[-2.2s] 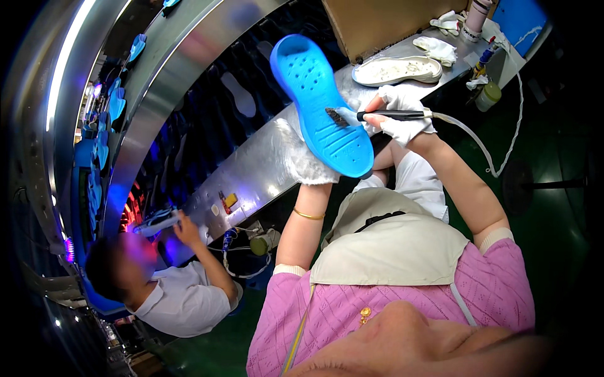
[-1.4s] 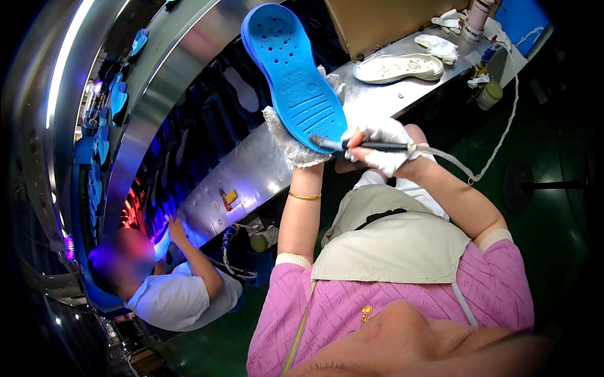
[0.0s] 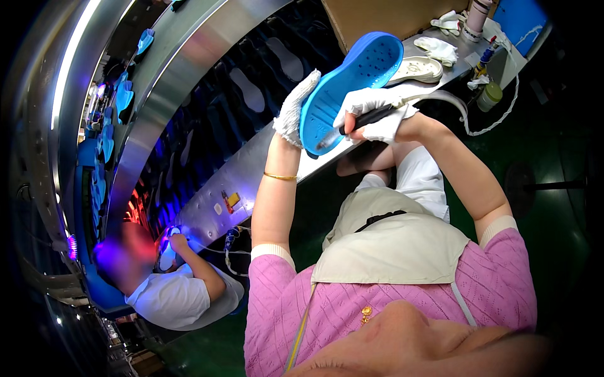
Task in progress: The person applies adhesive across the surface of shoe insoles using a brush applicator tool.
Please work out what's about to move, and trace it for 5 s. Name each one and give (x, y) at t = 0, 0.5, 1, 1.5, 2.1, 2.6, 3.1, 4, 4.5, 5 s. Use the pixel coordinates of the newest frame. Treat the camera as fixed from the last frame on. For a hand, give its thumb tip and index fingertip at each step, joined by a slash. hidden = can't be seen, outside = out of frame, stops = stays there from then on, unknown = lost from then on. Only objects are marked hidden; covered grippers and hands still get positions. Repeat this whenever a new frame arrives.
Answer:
black brush applicator with hose: (361, 121) (387, 106) (362, 147) (364, 119) (365, 74) (384, 85) (386, 95) (386, 107) (361, 132) (356, 135)
blue shoe sole: (346, 87) (353, 95) (322, 87) (317, 93) (329, 109) (269, 68) outside stops
blue shoe sole: (124, 97) (124, 97) (124, 97) (124, 97) (124, 97) (124, 97) (124, 97) (259, 181) (329, 177) (341, 163)
left hand: (309, 73)/(335, 84) (322, 77)/(339, 91) (292, 84)/(324, 78) (285, 102)/(322, 87) (289, 116)/(336, 99) (225, 77)/(286, 55) (160, 48)/(142, 38) (159, 120)/(186, 142) (269, 150)/(317, 125) (283, 145)/(325, 117)
right hand: (355, 141)/(352, 133) (380, 129)/(375, 122) (351, 151)/(352, 146) (345, 126)/(347, 121) (356, 80)/(360, 74) (373, 98)/(378, 86) (373, 104)/(376, 93) (374, 114)/(378, 103) (351, 137)/(358, 126) (342, 140)/(344, 128)

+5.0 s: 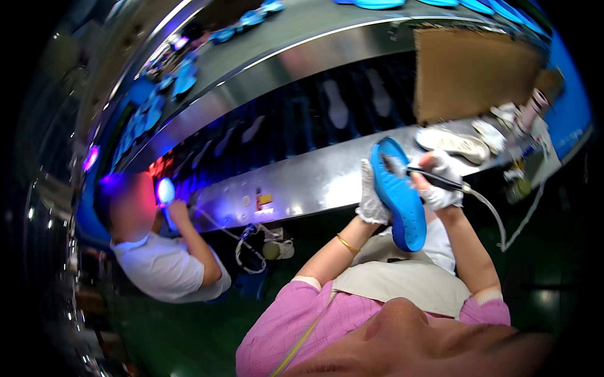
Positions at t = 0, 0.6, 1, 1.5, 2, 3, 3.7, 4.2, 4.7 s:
black brush applicator with hose: (424, 173) (406, 205) (419, 203) (405, 197) (418, 190) (409, 183) (439, 154) (422, 179) (419, 192)
blue shoe sole: (399, 194) (386, 195) (395, 187) (370, 152) (353, 133) (391, 140) (350, 125) (399, 190) (389, 184)
left hand: (360, 161)/(398, 154) (351, 153)/(396, 156) (370, 174)/(401, 178) (339, 155)/(384, 139) (315, 152)/(369, 113) (389, 118)/(397, 132) (330, 108)/(358, 108) (377, 162)/(403, 161) (361, 152)/(387, 148)
right hand: (411, 174)/(417, 164) (397, 206)/(400, 199) (412, 206)/(415, 202) (398, 206)/(398, 196) (409, 197)/(411, 188) (404, 200)/(403, 192) (427, 161)/(431, 155) (412, 176)/(417, 168) (403, 199)/(404, 190)

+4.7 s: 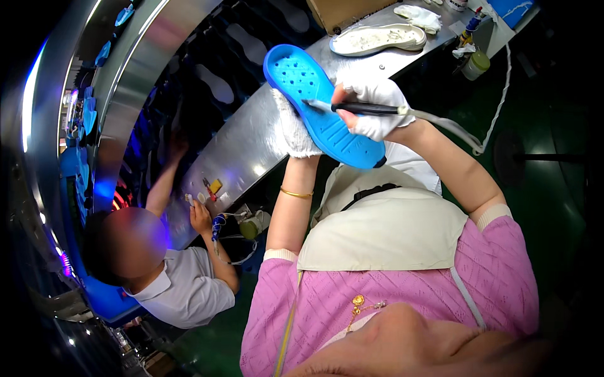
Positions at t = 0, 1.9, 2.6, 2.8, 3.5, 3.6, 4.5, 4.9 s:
black brush applicator with hose: (357, 107) (344, 115) (333, 130) (334, 127) (356, 95) (373, 85) (326, 131) (352, 21)
blue shoe sole: (321, 110) (255, 63) (290, 59) (310, 71) (321, 82) (316, 83) (286, 79) (301, 99)
left hand: (272, 92)/(302, 72) (219, 102)/(261, 57) (242, 62)/(285, 54) (268, 58)/(300, 63) (290, 61)/(317, 73) (281, 63)/(315, 75) (252, 99)/(290, 77) (260, 109)/(315, 86)
right hand: (342, 122)/(336, 113) (335, 130)/(334, 122) (333, 137)/(322, 135) (334, 140)/(322, 136) (356, 114)/(352, 110) (368, 109)/(361, 103) (311, 143)/(307, 132) (328, 34)/(333, 31)

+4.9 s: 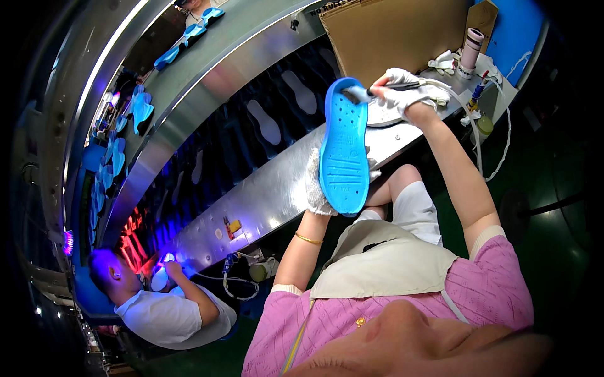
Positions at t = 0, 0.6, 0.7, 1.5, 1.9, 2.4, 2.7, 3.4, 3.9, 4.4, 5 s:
black brush applicator with hose: (387, 89) (359, 160) (359, 165) (396, 128) (381, 149) (389, 157) (389, 165) (364, 173) (366, 209) (368, 193) (364, 184)
blue shoe sole: (344, 146) (337, 143) (331, 140) (247, 12) (247, 12) (247, 12) (247, 12) hidden hidden hidden hidden
blue shoe sole: (142, 109) (142, 109) (142, 109) (142, 109) (146, 113) (287, 213) (336, 215) (348, 194) (339, 202) (324, 172) (280, 152)
left hand: (312, 148)/(355, 138) (315, 153)/(337, 141) (305, 149)/(327, 136) (193, 69)/(179, 54) (156, 118)/(150, 114) (201, 145)/(231, 163) (288, 179)/(335, 163) (296, 167)/(331, 149) (290, 172)/(341, 158) (292, 178)/(330, 157) (250, 177)/(289, 126)
right hand: (369, 98)/(373, 96) (347, 155)/(349, 153) (347, 165)/(349, 163) (389, 127)/(392, 123) (366, 155)/(370, 148) (377, 160)/(382, 151) (377, 167)/(382, 157) (353, 178)/(354, 170) (358, 213)/(360, 205) (358, 201)/(361, 193) (355, 191)/(355, 186)

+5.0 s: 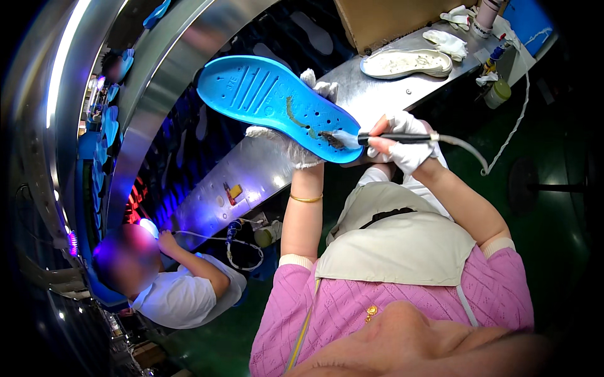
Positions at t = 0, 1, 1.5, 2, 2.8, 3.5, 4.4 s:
black brush applicator with hose: (381, 139) (382, 135) (379, 106) (392, 101) (379, 153) (394, 115) (381, 146)
blue shoe sole: (281, 104) (338, 96) (332, 96) (304, 120) (349, 125) (337, 103) (308, 77)
left hand: (248, 135)/(289, 73) (324, 65)/(343, 79) (318, 63)/(338, 75) (271, 95)/(307, 86) (311, 109)/(340, 93) (292, 121)/(329, 92) (271, 109)/(308, 69)
right hand: (371, 147)/(371, 141) (375, 152)/(369, 146) (374, 126)/(372, 119) (380, 113)/(383, 100) (372, 150)/(371, 139) (376, 122)/(377, 116) (366, 155)/(365, 149)

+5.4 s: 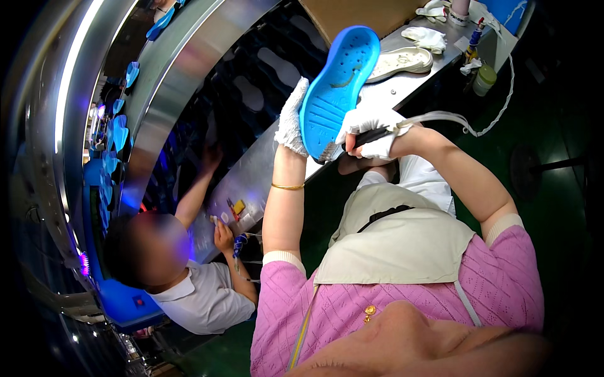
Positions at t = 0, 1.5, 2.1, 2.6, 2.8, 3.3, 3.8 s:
black brush applicator with hose: (363, 138) (364, 130) (340, 118) (367, 45) (349, 100) (350, 129) (382, 85)
blue shoe sole: (337, 91) (316, 101) (326, 109) (329, 122) (323, 121) (292, 111) outside
left hand: (300, 81)/(335, 83) (284, 114)/(313, 97) (296, 122)/(320, 105) (286, 134)/(335, 108) (280, 132)/(323, 110) (252, 123)/(292, 102) (175, 30)/(164, 30)
right hand: (360, 154)/(352, 149) (342, 141)/(344, 138) (329, 120)/(328, 112) (344, 58)/(348, 53) (344, 109)/(344, 98) (349, 131)/(342, 129) (378, 90)/(378, 81)

